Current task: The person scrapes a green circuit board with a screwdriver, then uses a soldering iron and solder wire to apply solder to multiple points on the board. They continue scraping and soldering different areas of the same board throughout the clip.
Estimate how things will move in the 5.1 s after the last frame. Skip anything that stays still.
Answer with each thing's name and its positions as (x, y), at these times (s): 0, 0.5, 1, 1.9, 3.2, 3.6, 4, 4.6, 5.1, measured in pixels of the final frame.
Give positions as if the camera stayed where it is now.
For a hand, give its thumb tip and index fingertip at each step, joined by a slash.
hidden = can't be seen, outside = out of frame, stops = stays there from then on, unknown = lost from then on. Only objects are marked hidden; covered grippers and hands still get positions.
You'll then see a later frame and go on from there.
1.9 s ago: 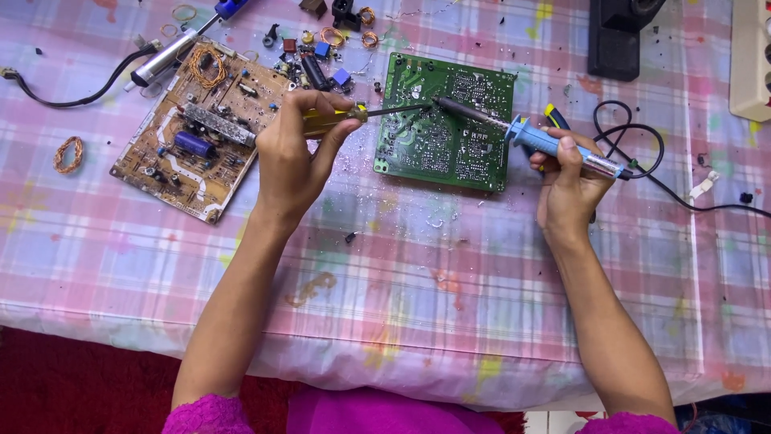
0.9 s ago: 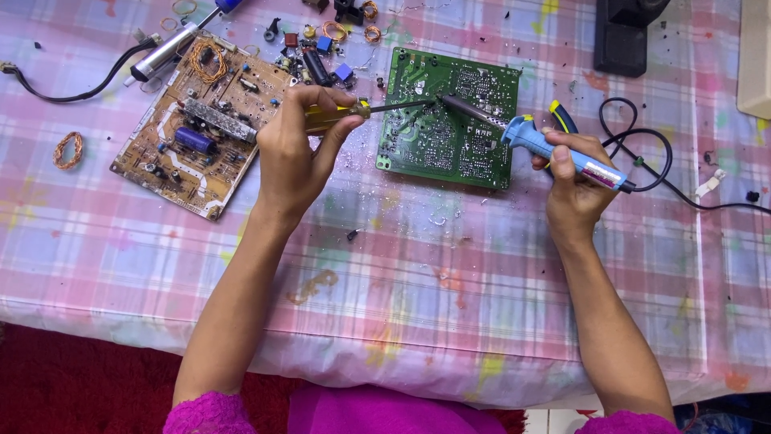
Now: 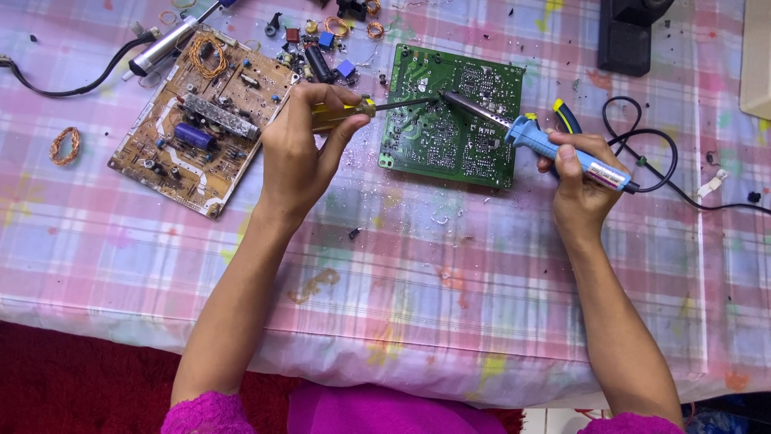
blue soldering iron: (532, 136) (526, 140) (530, 135) (538, 129) (553, 129) (545, 130) (541, 128) (742, 41) (688, 38)
yellow-handled screwdriver: (366, 108) (365, 109) (364, 107) (363, 109) (364, 110) (365, 111) (364, 109) (367, 109) (387, 120)
left hand: (370, 115)/(341, 114) (368, 116)/(340, 114) (367, 115)/(336, 112) (362, 117)/(335, 106) (362, 118)/(334, 108) (362, 119)/(334, 109) (363, 119)/(336, 108) (366, 121)/(337, 104) (388, 153)/(366, 145)
right hand: (562, 141)/(550, 140) (552, 149)/(542, 145) (557, 144)/(546, 138) (572, 134)/(563, 130) (583, 136)/(576, 130) (579, 135)/(569, 134) (576, 131)/(569, 126) outside/(767, 43) (682, 58)/(721, 41)

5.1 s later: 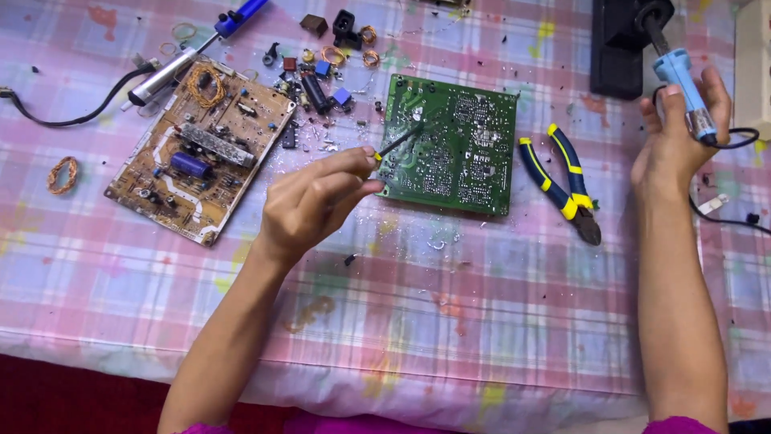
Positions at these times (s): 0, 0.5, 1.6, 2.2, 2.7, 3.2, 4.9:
blue soldering iron: (675, 70) (660, 78) stops
yellow-handled screwdriver: (378, 157) (441, 210) (497, 158) (494, 143) (481, 133) (490, 133) (466, 133)
green circuit board: (448, 143) (448, 143) (438, 153) (433, 145) (429, 142) (433, 145) (425, 145)
left hand: (380, 188)/(358, 182) (446, 270)/(436, 272) (427, 223)/(420, 241) (429, 224)/(432, 230) (427, 224)/(426, 245) (431, 225)/(426, 244) (432, 227)/(428, 251)
right hand: (670, 88)/(707, 72) (451, 214)/(422, 192) (517, 176)/(486, 149) (546, 151)/(480, 129) (514, 134)/(465, 124) (542, 151)/(471, 120) (512, 143)/(453, 125)

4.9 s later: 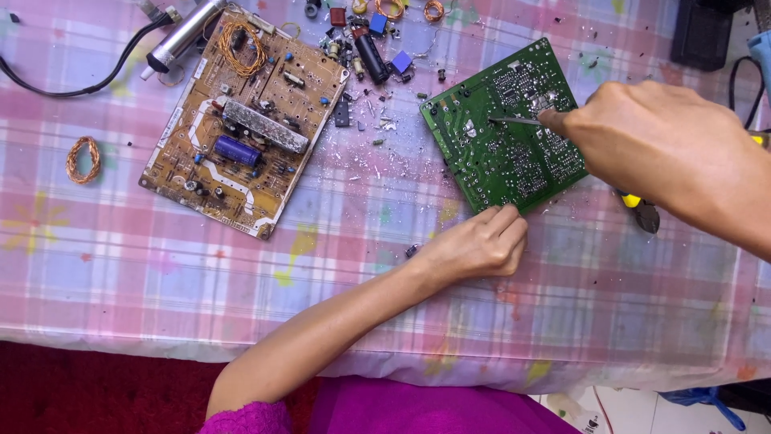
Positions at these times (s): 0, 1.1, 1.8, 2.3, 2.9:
yellow-handled screwdriver: (564, 125) (556, 135) (562, 137) (553, 142) (549, 113)
right hand: (624, 146)/(545, 111) (596, 161)/(551, 121) (620, 165)/(557, 121) (611, 173)/(548, 127) (598, 123)/(576, 132)

